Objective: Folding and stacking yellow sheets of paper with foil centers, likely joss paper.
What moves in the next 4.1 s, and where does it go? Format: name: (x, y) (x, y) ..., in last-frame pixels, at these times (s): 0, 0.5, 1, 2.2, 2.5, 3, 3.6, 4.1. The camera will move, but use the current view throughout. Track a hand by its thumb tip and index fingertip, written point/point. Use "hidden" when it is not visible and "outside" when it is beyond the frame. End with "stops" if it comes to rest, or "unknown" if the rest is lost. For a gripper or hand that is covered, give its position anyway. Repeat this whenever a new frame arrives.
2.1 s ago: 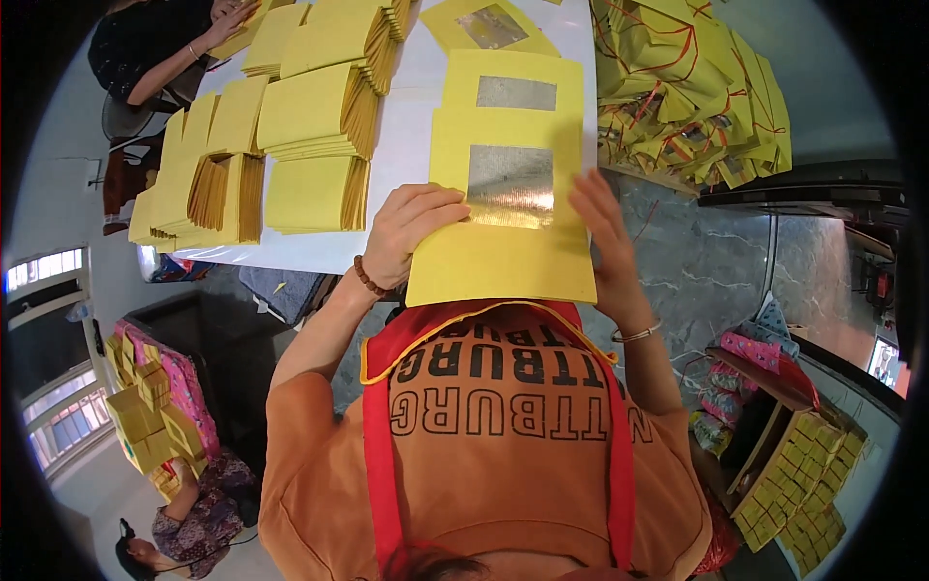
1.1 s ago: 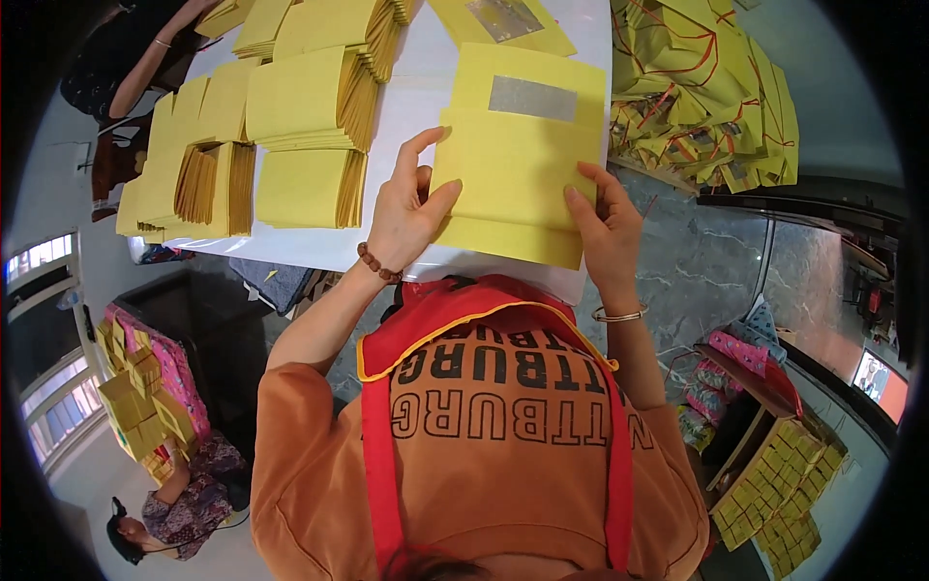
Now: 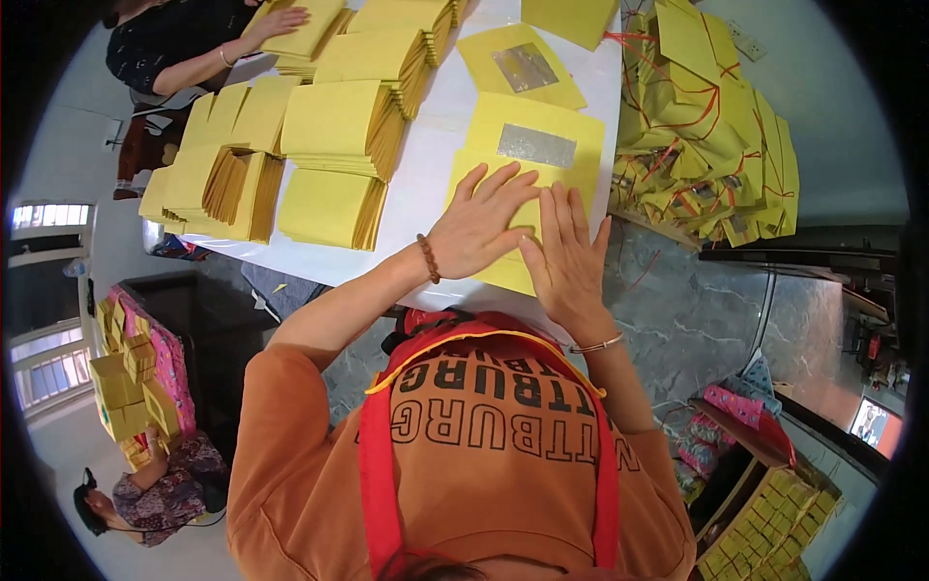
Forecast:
yellow foil-centered paper bunch: (515, 221) (516, 224) (494, 238) (343, 207) (338, 213) (324, 204) stops
yellow foil-centered paper bunch: (536, 145) (536, 145) (536, 145) (536, 145) (536, 145) (536, 145) (526, 184) (539, 185)
left hand: (527, 238)/(533, 185) (508, 248)/(526, 207) (504, 221)/(509, 206) (347, 253)/(343, 212) (340, 257)/(347, 221) (382, 205)/(383, 177) (531, 208)/(542, 195) (547, 183)/(547, 180)
right hand: (522, 246)/(543, 196) (531, 235)/(550, 190) (447, 469)/(405, 411) outside outside (607, 217)/(621, 186) (540, 245)/(590, 208) (519, 246)/(566, 201)

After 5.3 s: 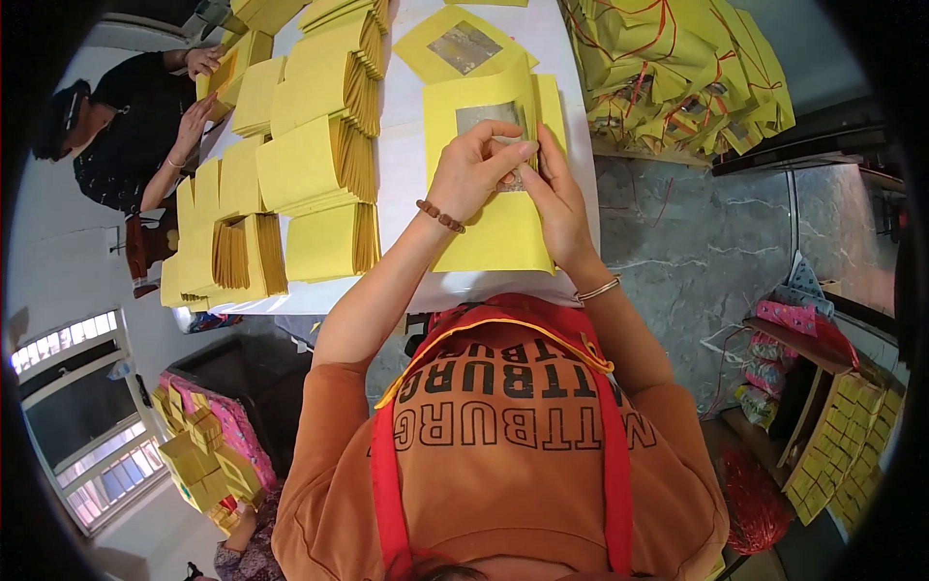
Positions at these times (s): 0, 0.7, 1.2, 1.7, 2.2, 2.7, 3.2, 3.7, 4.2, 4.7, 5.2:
left hand: (526, 143)/(522, 138) (504, 151)/(506, 135) (531, 149)/(522, 138) (516, 153)/(515, 144) (529, 153)/(516, 126) (532, 159)/(511, 124) (520, 150)/(507, 117) (508, 147)/(495, 112) (529, 159)/(508, 118) (524, 153)/(508, 120) (514, 152)/(499, 115)
right hand: (526, 169)/(536, 131) (523, 174)/(539, 129) (516, 182)/(535, 131) (517, 185)/(536, 129) (508, 193)/(530, 131) (513, 191)/(532, 130) (504, 199)/(530, 129) stops

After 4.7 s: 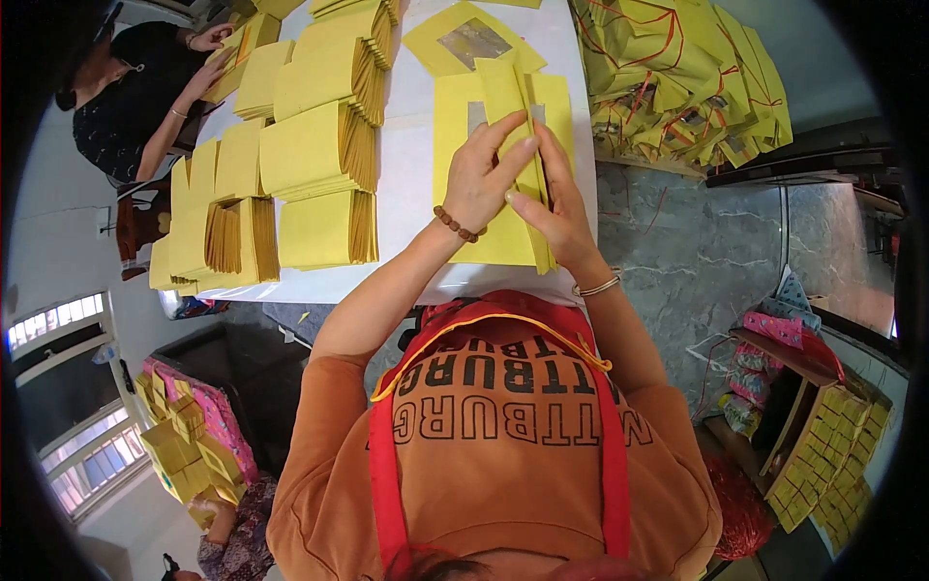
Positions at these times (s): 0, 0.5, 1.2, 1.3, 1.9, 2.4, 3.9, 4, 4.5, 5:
yellow foil-centered paper bunch: (507, 164) (505, 165) (503, 165) (504, 165) (505, 164) (504, 164) (506, 190) (506, 201) (508, 199) (503, 190)
left hand: (532, 149)/(517, 116) (522, 148)/(509, 111) (519, 140)/(502, 104) (514, 134)/(494, 96) (535, 154)/(520, 122) (522, 142)/(519, 118) (460, 216)/(465, 183) (458, 235)/(468, 207) (455, 223)/(457, 204) (451, 186)/(442, 167)
right hand: (507, 197)/(538, 125) (511, 195)/(539, 124) (512, 195)/(540, 124) (511, 195)/(540, 124) (514, 195)/(543, 123) (508, 201)/(534, 125) (566, 179)/(550, 138) (598, 188)/(595, 150) (558, 223)/(560, 208) (555, 187)/(571, 164)

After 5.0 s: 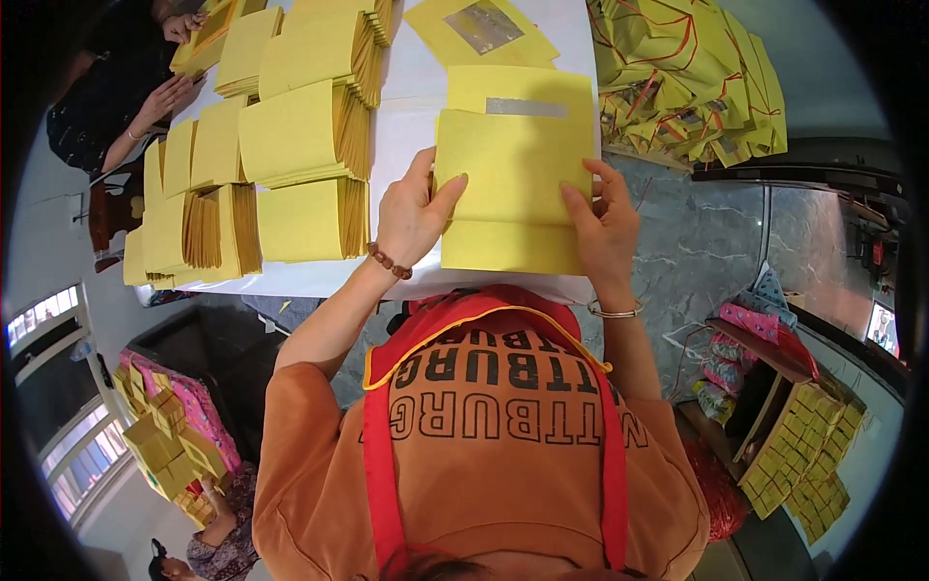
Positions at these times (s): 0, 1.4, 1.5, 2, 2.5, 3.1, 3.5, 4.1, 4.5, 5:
yellow foil-centered paper bunch: (514, 189) (507, 191) (502, 189) (506, 197) (327, 230) (318, 223) stops
yellow foil-centered paper bunch: (520, 96) (520, 96) (520, 96) (520, 96) (520, 96) (520, 96) (520, 96) (520, 96) (527, 170) (542, 170)
left hand: (459, 181)/(448, 159) (511, 199)/(515, 142) (504, 194)/(503, 134) (513, 214)/(531, 176) (333, 226)/(338, 191) (310, 241)/(323, 207) (332, 250)/(327, 212) (333, 223)/(330, 201) (543, 166)/(556, 155) (557, 145)/(548, 138)
right hand: (568, 190)/(585, 167) (502, 204)/(525, 140) (497, 205)/(518, 140) (538, 184)/(548, 122) (651, 172)/(656, 141) (615, 188)/(615, 163) (614, 207)/(615, 183) (583, 219)/(591, 189) (562, 224)/(591, 189) (520, 237)/(553, 189)

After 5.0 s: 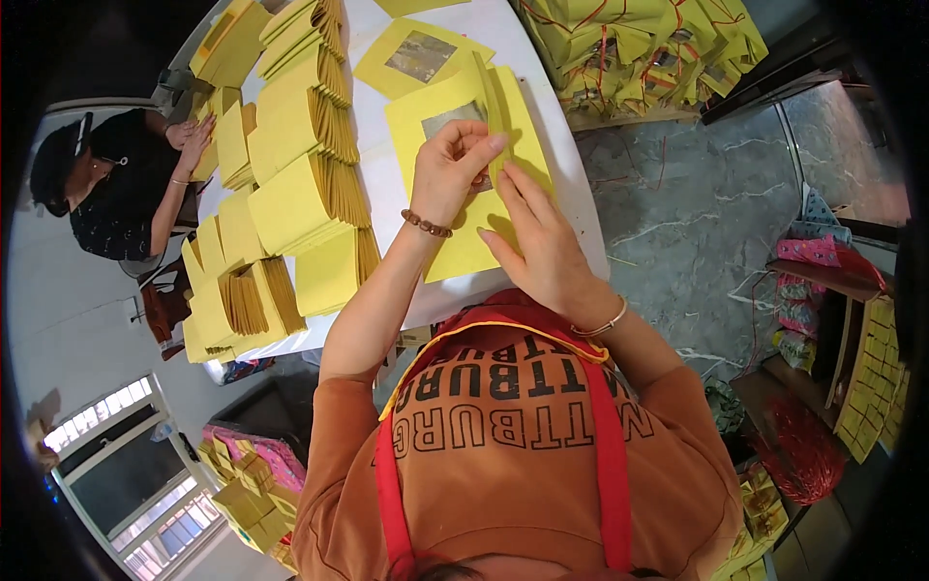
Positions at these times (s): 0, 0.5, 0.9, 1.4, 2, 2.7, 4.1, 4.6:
left hand: (496, 138)/(491, 135) (486, 136)/(488, 139) (480, 133)/(482, 135) (494, 134)/(491, 134) (487, 136)/(488, 131) (480, 135)/(463, 104) (506, 143)/(482, 119) (488, 139)/(477, 116)
right hand: (490, 235)/(504, 179) (522, 128)/(520, 106) (538, 126)/(526, 89) (541, 122)/(513, 104) (550, 122)/(491, 118) (549, 124)/(489, 118) (555, 131)/(491, 121) (546, 134)/(493, 119)

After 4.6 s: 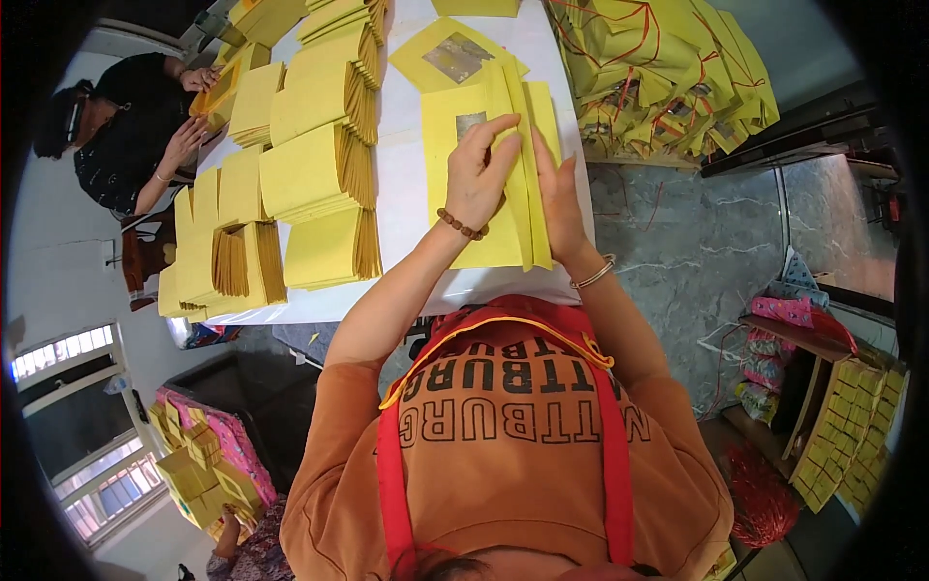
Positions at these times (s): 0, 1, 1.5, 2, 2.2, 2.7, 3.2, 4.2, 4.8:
left hand: (517, 145)/(510, 122) (527, 147)/(511, 121) (507, 138)/(500, 110) (522, 146)/(509, 118) (502, 136)/(497, 108) (529, 148)/(510, 117) stops

